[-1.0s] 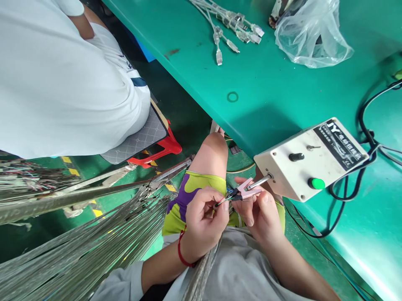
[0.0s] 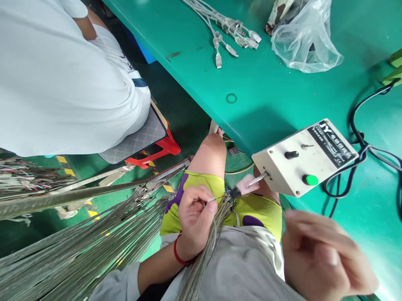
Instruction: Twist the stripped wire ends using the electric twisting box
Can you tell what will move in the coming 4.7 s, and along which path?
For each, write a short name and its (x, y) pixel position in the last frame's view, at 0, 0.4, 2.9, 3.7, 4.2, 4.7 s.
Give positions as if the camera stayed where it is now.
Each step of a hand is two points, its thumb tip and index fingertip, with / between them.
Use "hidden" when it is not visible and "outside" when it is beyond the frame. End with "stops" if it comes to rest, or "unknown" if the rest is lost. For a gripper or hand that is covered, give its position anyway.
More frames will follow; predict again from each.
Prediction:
bundle of silver cables with stripped ends: (203, 258) (201, 260) (198, 271) (203, 276) (201, 269) (199, 260)
left hand: (212, 200)/(209, 204) (218, 205)/(213, 207) (220, 222)/(215, 219) (241, 236)/(241, 235) (232, 224)/(229, 223) (225, 213)/(221, 213)
right hand: (312, 235)/(281, 224) (257, 192)/(234, 178) (263, 231)/(255, 226) (239, 213)/(237, 218) (252, 194)/(234, 214) (253, 185)/(235, 171)

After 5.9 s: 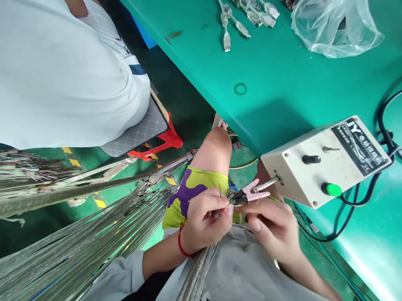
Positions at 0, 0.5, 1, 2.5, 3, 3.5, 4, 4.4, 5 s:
bundle of silver cables with stripped ends: (203, 259) (203, 265) (200, 271) (206, 266) (208, 268) (205, 287) (212, 292) (212, 290) (205, 286)
left hand: (231, 206)/(229, 207) (230, 208)/(227, 210) (222, 209)/(219, 211) (231, 206)/(227, 207) (229, 205)/(225, 208) (228, 226)/(223, 227) (242, 236)/(248, 239) (245, 239)/(248, 241) (241, 246)/(243, 245)

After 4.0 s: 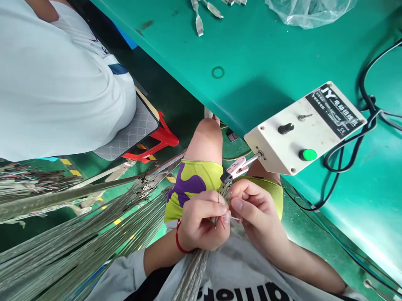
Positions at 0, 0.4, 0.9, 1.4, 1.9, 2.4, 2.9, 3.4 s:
bundle of silver cables with stripped ends: (197, 261) (197, 259) (190, 256) (187, 239) (191, 233) (191, 234) (190, 238) (185, 245)
left hand: (228, 211)/(230, 211) (230, 214)/(231, 214) (225, 219)/(227, 218) (208, 190)/(207, 187) (213, 188)/(212, 183) (217, 187)/(214, 185) (215, 189)/(213, 186) (209, 195)/(205, 193)
right hand: (230, 200)/(231, 202) (228, 200)/(229, 202) (225, 192)/(226, 197) (245, 163)/(229, 161) (243, 161)/(228, 162) (248, 182)/(223, 178) unknown

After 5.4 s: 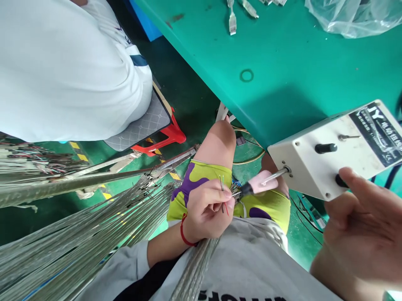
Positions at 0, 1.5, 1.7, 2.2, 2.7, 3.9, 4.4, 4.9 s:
bundle of silver cables with stripped ends: (203, 255) (208, 281) (209, 279) (211, 271) (210, 263) (206, 252) (207, 255) (204, 260)
left hand: (235, 199)/(233, 200) (262, 247)/(266, 247) (269, 261)/(275, 249) (275, 246)/(268, 244) (237, 215)/(236, 212) (233, 197)/(234, 196) (230, 198)/(229, 194) (225, 201)/(224, 195)

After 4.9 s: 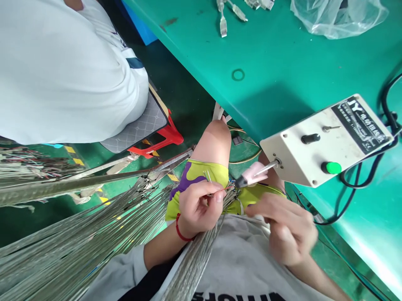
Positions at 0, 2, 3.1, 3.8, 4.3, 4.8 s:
bundle of silver cables with stripped ends: (200, 249) (202, 245) (239, 294) (239, 290) (230, 276) (210, 253)
left hand: (220, 194)/(219, 188) (229, 191)/(228, 190) (265, 234)/(278, 240) (264, 231)/(281, 237) (255, 221)/(260, 223) (224, 192)/(221, 190)

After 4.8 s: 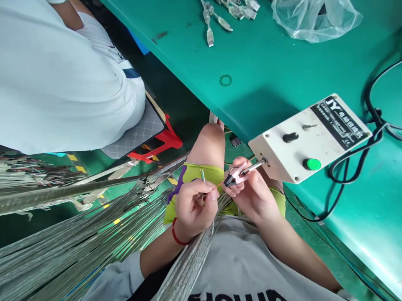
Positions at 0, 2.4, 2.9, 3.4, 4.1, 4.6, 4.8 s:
bundle of silver cables with stripped ends: (199, 251) (184, 262) (186, 276) (194, 276) (192, 234) (194, 231) (195, 231)
left hand: (214, 192)/(210, 190) (211, 197)/(209, 199) (230, 230)/(226, 230) (234, 228)/(237, 228) (215, 191)/(211, 191) (219, 188)/(217, 191) (218, 189)/(217, 190)

